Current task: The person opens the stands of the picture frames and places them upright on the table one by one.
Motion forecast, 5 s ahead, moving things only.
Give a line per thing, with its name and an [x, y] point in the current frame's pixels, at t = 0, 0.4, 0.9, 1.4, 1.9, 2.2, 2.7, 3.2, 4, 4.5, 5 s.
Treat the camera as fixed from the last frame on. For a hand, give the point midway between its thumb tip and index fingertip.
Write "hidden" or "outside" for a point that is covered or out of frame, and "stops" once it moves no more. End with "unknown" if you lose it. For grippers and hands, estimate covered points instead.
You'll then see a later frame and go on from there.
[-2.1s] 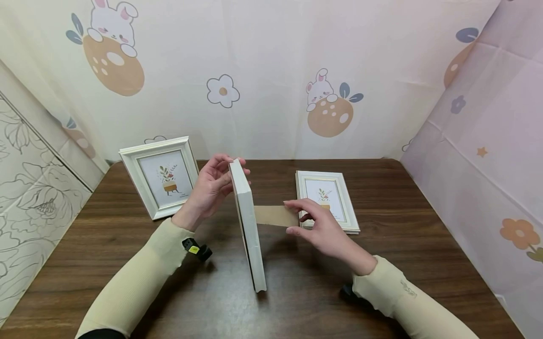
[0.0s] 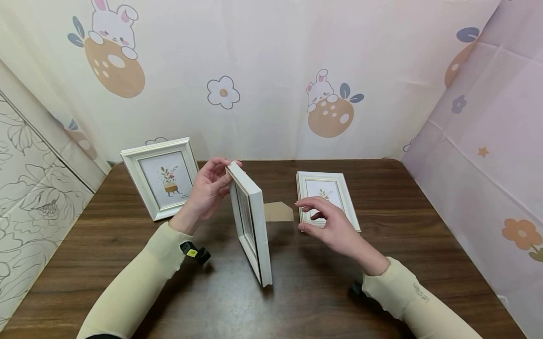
white picture frame with pink bouquet photo: [249, 222] [251, 216] [256, 204] [258, 194] [256, 187] [258, 182] stops
left hand: [239, 169] [236, 169] [232, 165] [234, 161] [236, 155] [237, 151] [242, 147] [241, 146] [236, 142] [235, 153] [234, 174]
right hand: [306, 217] [313, 218] [328, 215] [328, 220] [322, 232] [318, 241] [316, 245] [316, 244] [317, 241] [327, 227] [337, 214]

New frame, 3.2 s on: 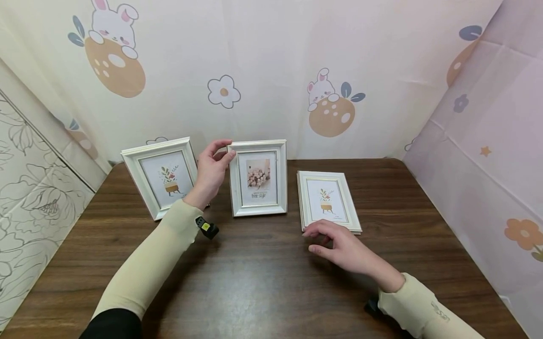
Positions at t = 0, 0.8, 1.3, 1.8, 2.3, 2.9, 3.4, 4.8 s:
left hand: [241, 146] [237, 142] [236, 152] [235, 174] [241, 199] [242, 222] [244, 235] [238, 220]
right hand: [317, 244] [318, 241] [328, 227] [338, 214] [352, 196] [357, 183] [355, 177] [354, 177]

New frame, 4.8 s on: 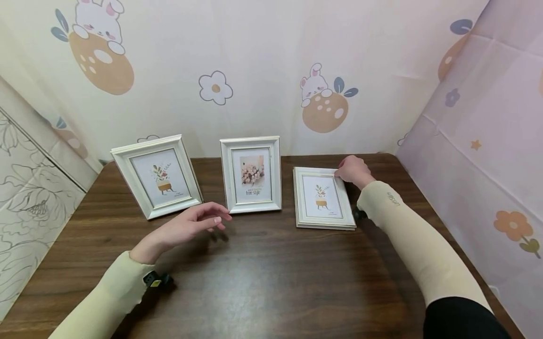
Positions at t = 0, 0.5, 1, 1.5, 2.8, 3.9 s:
white picture frame with potted plant print: [322, 197] [323, 198] [326, 195] [326, 194] [331, 195] [334, 210]
left hand: [232, 218] [232, 220] [230, 220] [221, 215] [209, 206] [231, 202]
right hand: [348, 173] [348, 175] [351, 171] [351, 164] [366, 159] [369, 170]

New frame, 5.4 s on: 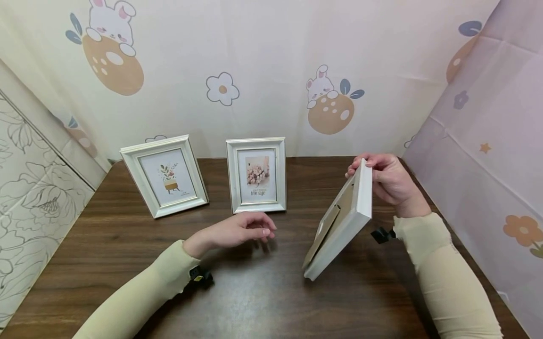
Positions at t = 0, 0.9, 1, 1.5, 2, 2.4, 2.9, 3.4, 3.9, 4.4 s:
white picture frame with potted plant print: [340, 221] [333, 217] [333, 217] [335, 217] [338, 219] [340, 222] [344, 226] [344, 223] [349, 211] [356, 201]
left hand: [279, 233] [305, 255] [305, 255] [306, 254] [302, 251] [296, 244] [292, 238] [289, 236] [274, 233] [241, 223]
right hand: [376, 170] [371, 167] [371, 167] [373, 166] [375, 169] [376, 171] [376, 174] [378, 171] [390, 166] [408, 164]

